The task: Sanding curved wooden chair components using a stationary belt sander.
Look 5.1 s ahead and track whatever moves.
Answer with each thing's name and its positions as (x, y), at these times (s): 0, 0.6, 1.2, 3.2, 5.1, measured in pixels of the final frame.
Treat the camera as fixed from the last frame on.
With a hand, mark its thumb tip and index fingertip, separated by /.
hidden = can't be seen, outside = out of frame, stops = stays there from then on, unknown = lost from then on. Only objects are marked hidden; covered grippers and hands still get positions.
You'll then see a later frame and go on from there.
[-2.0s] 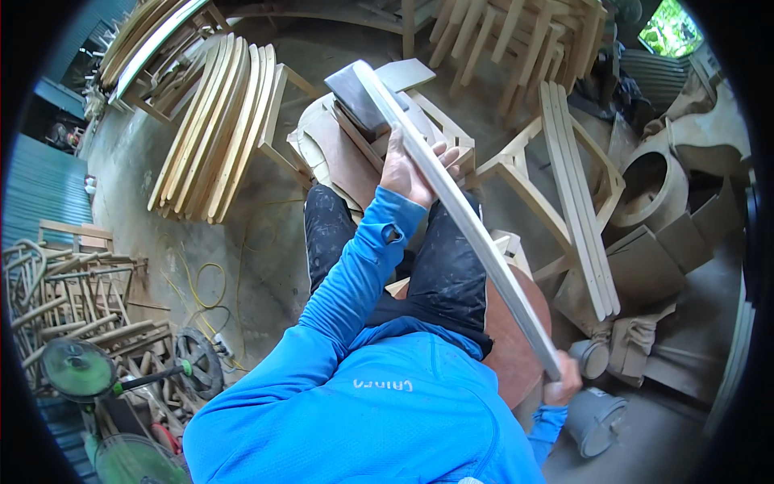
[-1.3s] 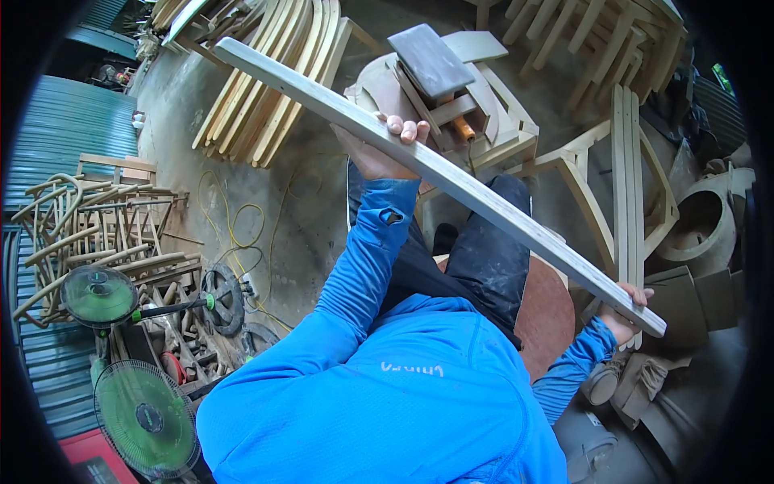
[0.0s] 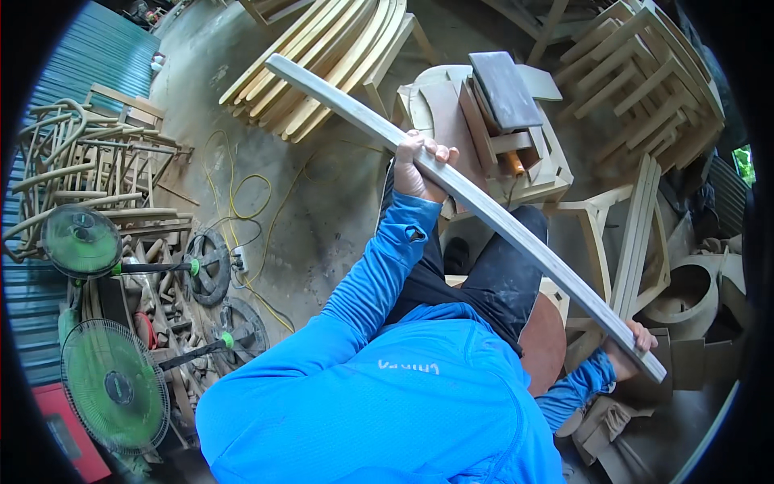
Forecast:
long curved wooden chair rail: (474, 200) (575, 269) (577, 269) (639, 49) (636, 60)
left hand: (417, 137)/(417, 140) (438, 119)/(437, 118) (418, 117)/(421, 108) (573, 37)/(590, 76) (587, 68)/(579, 39)
right hand: (654, 345)/(651, 348) (644, 363)/(648, 352) (646, 375)/(653, 350) unknown

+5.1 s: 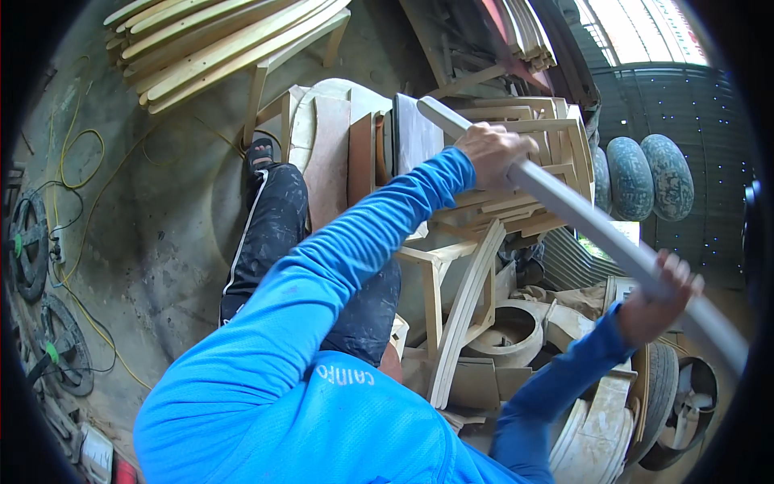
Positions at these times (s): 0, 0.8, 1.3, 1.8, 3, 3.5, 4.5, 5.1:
long curved wooden chair rail: (574, 209) (613, 185) (500, 251) (581, 139) (458, 274) (427, 205) (596, 306) (431, 257)
left hand: (516, 179)/(527, 155) (520, 162)/(514, 143) (472, 176)/(480, 169) (516, 143)/(504, 128) (447, 244)/(466, 221) (443, 138)/(428, 111) (557, 370)/(573, 322) (448, 244)/(453, 203)
right hand: (686, 290)/(690, 278) (694, 244)/(704, 234) (504, 344)/(523, 339) (701, 196)/(699, 175) (441, 378)/(450, 368) (412, 275)/(423, 275) (475, 355)/(510, 349) (400, 363)/(415, 357)

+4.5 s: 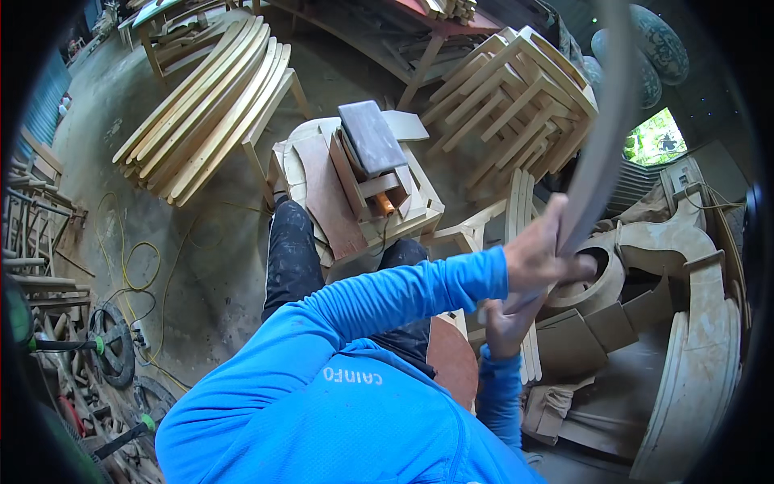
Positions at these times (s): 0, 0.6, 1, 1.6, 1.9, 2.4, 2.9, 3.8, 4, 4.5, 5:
long curved wooden chair rail: (595, 175) (434, 220) (412, 178) (511, 205) (534, 162) (490, 188) (511, 112) (489, 147) (450, 177) (505, 218) (501, 237)
left hand: (583, 266)/(574, 204) (437, 200)/(426, 165) (399, 136)/(385, 112) (461, 169)/(460, 152) (481, 153)/(473, 129) (454, 166)/(459, 149) (433, 114)/(424, 101) (423, 117)/(421, 102) (395, 123)/(399, 110) (439, 196)/(446, 185) (442, 207)/(451, 179)
right hand: (496, 290)/(538, 272) (452, 336)/(468, 326) (436, 277)/(450, 267) (583, 377)/(594, 362) (666, 321)/(692, 305) (548, 274)/(562, 255) (602, 162)/(629, 141) (570, 230)/(578, 206) (480, 243)/(500, 222) (580, 301)/(591, 278) (571, 293)/(591, 279)

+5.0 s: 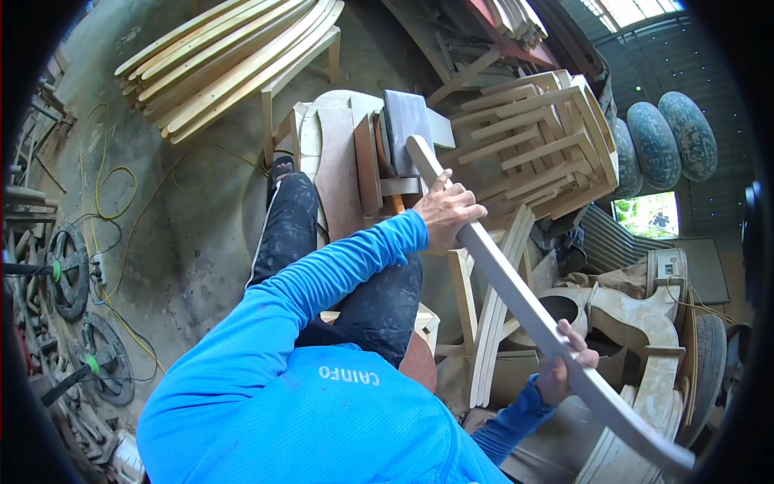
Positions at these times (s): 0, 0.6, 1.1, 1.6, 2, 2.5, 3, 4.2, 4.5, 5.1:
long curved wooden chair rail: (514, 290) (485, 246) (477, 250) (584, 126) (552, 83) (496, 219) (511, 223) (593, 117) (595, 124) (481, 222)
left hand: (460, 235)/(479, 213) (438, 199)/(451, 166) (454, 179)/(443, 154) (533, 167)/(500, 143) (532, 113)/(499, 109) (465, 179)/(460, 152) (473, 178)/(460, 145) (502, 140)/(493, 117) (499, 124)/(492, 107) (448, 148)/(458, 142)
right hand: (560, 363)/(581, 355) (504, 308)/(522, 302) (485, 297)/(504, 290) (685, 78)/(670, 59) outside (540, 279)/(546, 280) (545, 268)/(559, 261) (698, 135)/(703, 113) (691, 170)/(692, 147) (454, 308)/(458, 281)

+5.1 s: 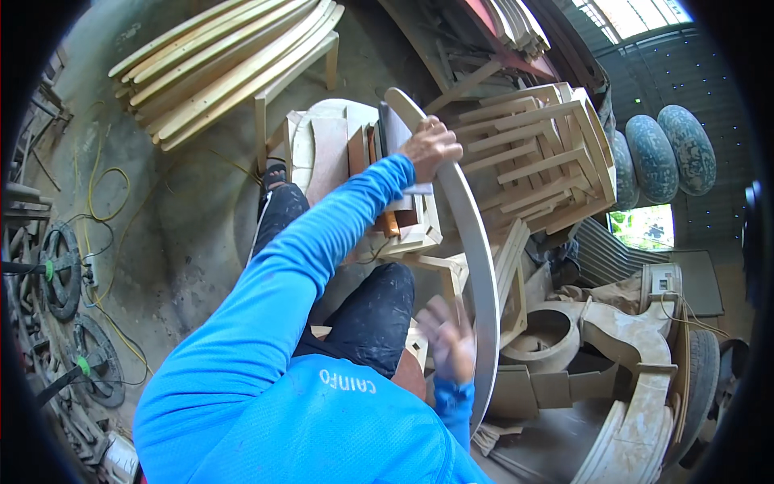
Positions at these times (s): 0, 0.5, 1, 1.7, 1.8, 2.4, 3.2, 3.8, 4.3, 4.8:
long curved wooden chair rail: (475, 242) (452, 269) (451, 223) (463, 225) (460, 217) (460, 266) (531, 302) (491, 323) (469, 238) (440, 208)
left hand: (443, 162)/(455, 157) (437, 234)/(457, 223) (460, 161)/(444, 136) (460, 188)/(450, 159) (456, 176)/(446, 148) (442, 272)/(451, 232) (474, 240)/(483, 224) (486, 296)/(476, 264) (439, 141)/(426, 131) (441, 170)/(428, 159)
right hand: (445, 331)/(450, 302) (431, 404)/(439, 383) (438, 316)/(439, 321) (463, 348)/(477, 341) (462, 336)/(477, 328) (476, 389)/(485, 370) (671, 420)/(673, 391) (604, 447)/(607, 437) (577, 378)/(573, 382) (504, 327)/(512, 321)

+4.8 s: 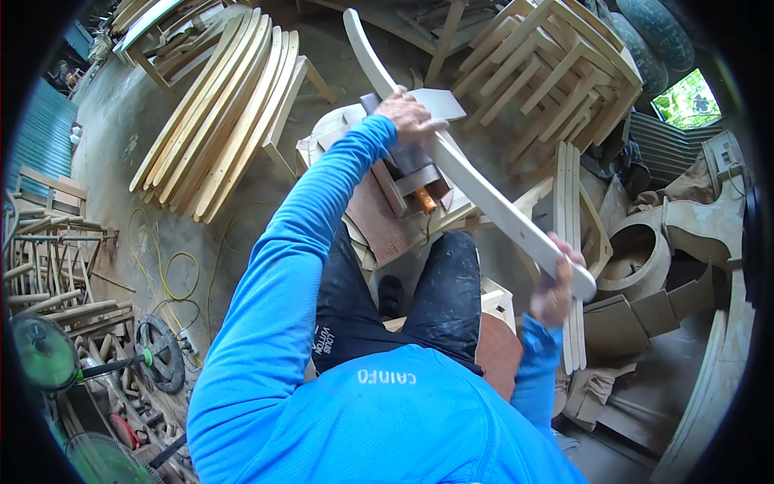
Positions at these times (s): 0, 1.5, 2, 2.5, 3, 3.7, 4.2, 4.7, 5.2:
long curved wooden chair rail: (457, 167) (528, 240) (512, 225) (373, 88) (478, 209) (514, 236) (419, 101) (463, 169) (439, 130)
left hand: (446, 130)/(432, 126) (526, 260)/(519, 209) (521, 215)/(506, 161) (396, 150)/(397, 137) (469, 174)/(470, 184) (480, 242)/(451, 207) (405, 234)/(391, 210) (439, 258)/(438, 242) (413, 247)/(413, 233)
right hand: (564, 266)/(573, 257) (637, 451)/(660, 441) outside (423, 159)/(420, 147) (528, 377)/(534, 370) (537, 385)/(543, 349) (463, 171)/(472, 137) (499, 317)/(520, 284) (499, 243)/(509, 210)

